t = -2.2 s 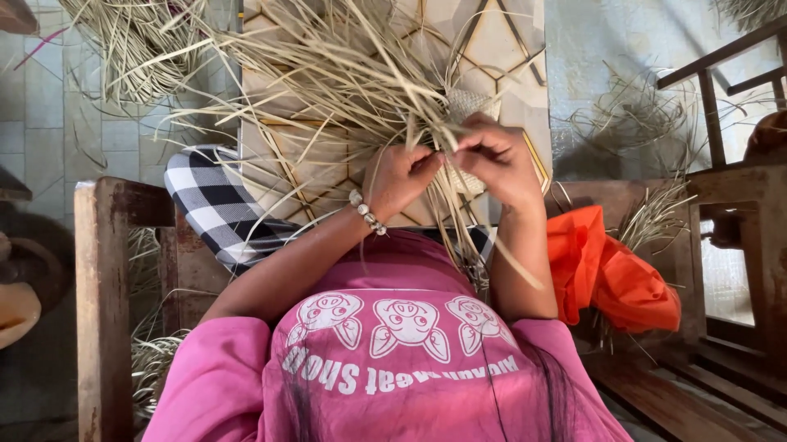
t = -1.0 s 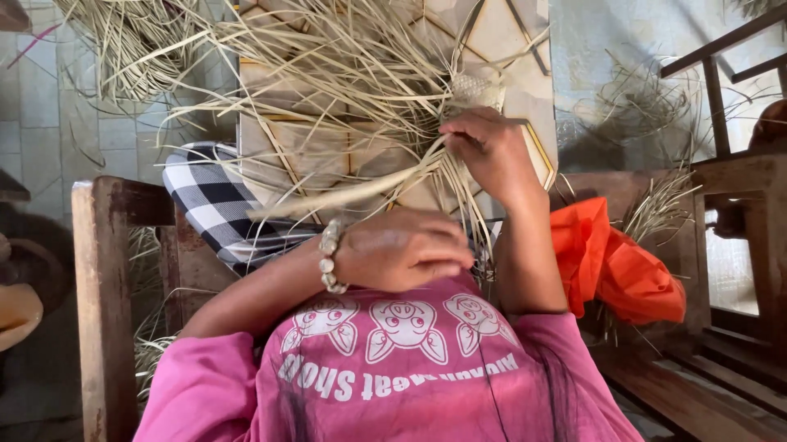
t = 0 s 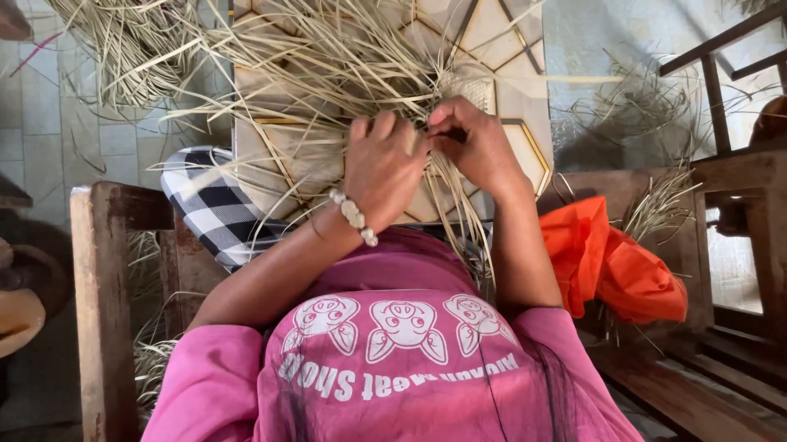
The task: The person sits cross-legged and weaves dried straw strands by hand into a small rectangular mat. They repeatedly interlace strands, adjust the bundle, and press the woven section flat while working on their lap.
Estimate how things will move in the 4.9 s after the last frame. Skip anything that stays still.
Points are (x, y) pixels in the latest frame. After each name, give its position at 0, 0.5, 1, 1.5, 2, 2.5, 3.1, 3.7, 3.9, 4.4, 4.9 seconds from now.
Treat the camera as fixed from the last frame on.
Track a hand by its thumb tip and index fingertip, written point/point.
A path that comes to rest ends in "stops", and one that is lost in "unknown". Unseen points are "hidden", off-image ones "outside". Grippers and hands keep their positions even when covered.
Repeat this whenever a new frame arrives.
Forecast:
woven straw mat with loose strands: (467, 104) (468, 109) (468, 125) (471, 117) (471, 116) (467, 119) (465, 119) (467, 123) (464, 118) (465, 118) (466, 127)
left hand: (415, 151)/(419, 146) (349, 107)/(344, 112) (446, 180)/(459, 180) (438, 137)/(431, 132) (440, 151)/(434, 156) (436, 149)/(437, 147) (443, 154)/(444, 149) (441, 167)/(443, 166) (442, 163)/(438, 168) (443, 151)/(447, 147) (439, 150)/(434, 157)
right hand: (431, 147)/(429, 123) (445, 139)/(459, 132) (469, 133)/(472, 127) (461, 157)/(463, 143) (454, 161)/(455, 146) (438, 141)/(440, 135) (453, 164)/(459, 161) (444, 151)/(446, 151) (435, 143)/(441, 147) (438, 196)/(467, 156) (457, 157)/(467, 154)

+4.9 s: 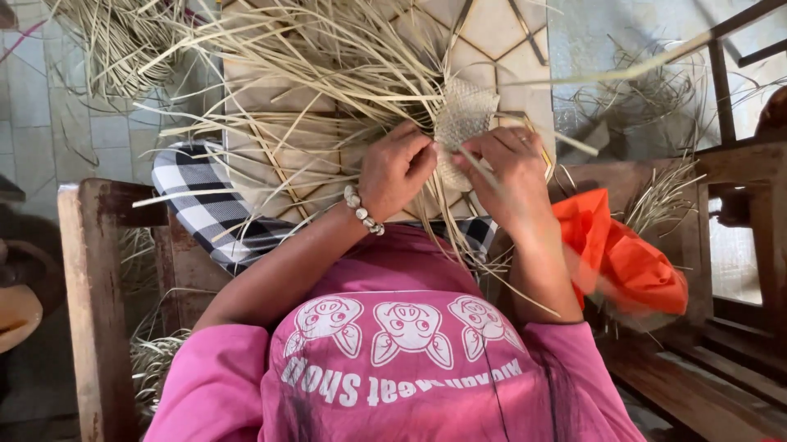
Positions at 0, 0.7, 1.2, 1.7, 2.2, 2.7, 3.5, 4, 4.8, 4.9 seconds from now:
left hand: (436, 146)/(430, 153) (426, 145)/(426, 141) (420, 148)/(425, 147) (409, 152)/(416, 145) (415, 158)/(427, 147) (431, 150)/(431, 152) (430, 152)/(432, 154) (419, 142)/(423, 139) (429, 143)/(430, 139) (433, 147)/(434, 140)
right hand: (454, 154)/(465, 151) (399, 221)/(387, 225) (426, 139)/(427, 127) (440, 164)/(441, 161) (434, 146)/(433, 138) (430, 145)/(433, 131) (465, 178)/(443, 181) (433, 196)/(429, 190) (458, 172)/(451, 165) (460, 145)/(457, 135)

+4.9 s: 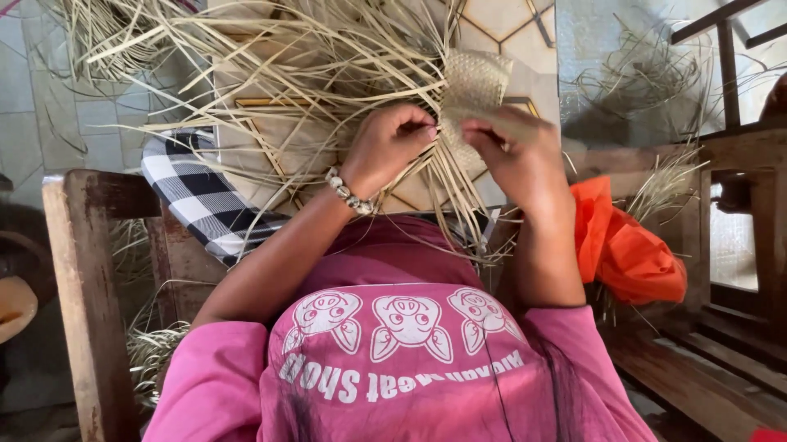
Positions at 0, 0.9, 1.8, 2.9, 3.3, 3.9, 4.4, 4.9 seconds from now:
woven straw mat with loose strands: (469, 104) (463, 118) (474, 111) (477, 97) (472, 110) (464, 133) (464, 129) (462, 136)
left hand: (436, 137)/(437, 129) (431, 145)/(439, 145) (446, 125)/(436, 112) (425, 140)/(452, 111) (383, 126)/(365, 132) (430, 103)/(448, 90) (432, 114)/(422, 115) (427, 119)/(433, 108)
right hand: (465, 136)/(462, 125) (460, 130)/(465, 128) (456, 191)/(455, 193) (454, 130)/(438, 116) (476, 121)/(481, 121) (462, 141)/(470, 141) (487, 162)/(469, 165) (431, 112)/(433, 104)

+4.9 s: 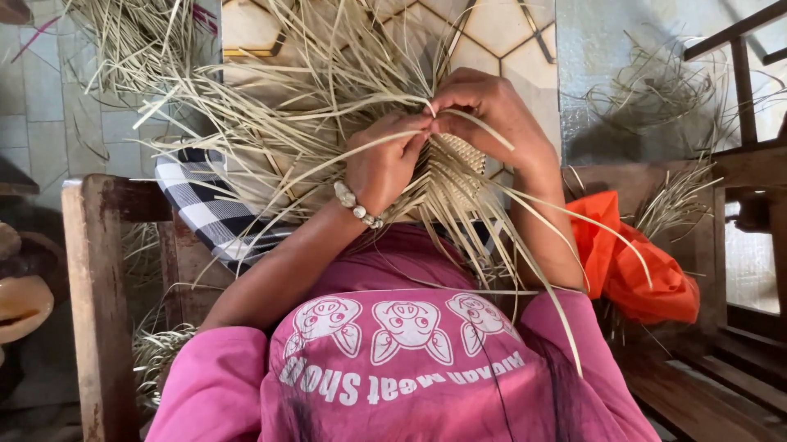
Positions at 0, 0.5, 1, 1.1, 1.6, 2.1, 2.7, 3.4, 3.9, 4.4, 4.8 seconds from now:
woven straw mat with loose strands: (457, 147) (455, 135) (448, 138) (454, 130) (465, 121) (463, 109) (468, 102) (466, 119) (466, 102) (477, 128) (477, 134)
left hand: (425, 131)/(430, 120) (428, 126)/(434, 123) (433, 127)/(430, 128) (431, 116)/(430, 125) (453, 85)/(445, 95) (400, 175)/(431, 123) (316, 189)/(316, 42) (387, 189)/(396, 129) (413, 171)/(432, 58) (408, 158)/(439, 140) (413, 156)/(439, 144)
right hand: (427, 124)/(429, 116) (410, 100)/(421, 95) (447, 142)/(450, 138) (454, 158)/(453, 156) (430, 175)/(431, 162) (412, 216)/(421, 194) (463, 199)/(442, 189) (601, 282)/(590, 240) (508, 79)/(497, 74) (487, 105)/(487, 91) (444, 97)/(463, 99)

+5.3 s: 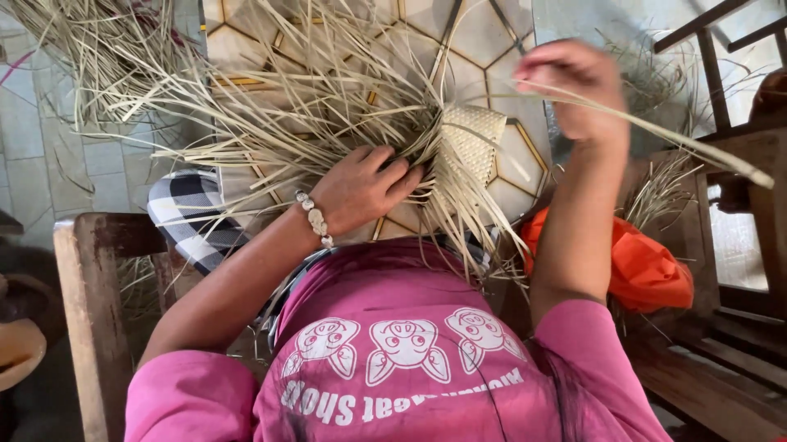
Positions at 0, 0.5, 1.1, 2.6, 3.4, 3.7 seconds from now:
woven straw mat with loose strands: (470, 141) (505, 115) (643, 30) (526, 100) (553, 95) (500, 110)
left hand: (400, 177)/(418, 171) (383, 143)/(419, 113) outside (460, 120)/(462, 104) (453, 39)/(532, 93) (440, 112)/(458, 142)
right hand: (533, 76)/(529, 58) (503, 147)/(505, 81) (628, 59)/(645, 8) (509, 113)/(548, 78) (540, 158)/(531, 144) (491, 144)/(499, 129)

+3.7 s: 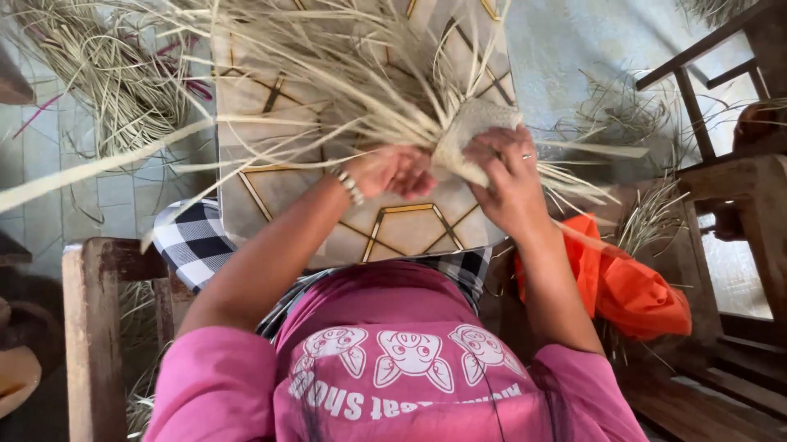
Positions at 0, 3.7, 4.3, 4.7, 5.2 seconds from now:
woven straw mat with loose strands: (473, 135) (468, 140) (459, 143) (429, 142) (425, 122)
left hand: (420, 137)/(439, 165) (400, 196)/(405, 173) (414, 194)/(449, 160) (423, 240)/(436, 220) (339, 198)/(351, 190)

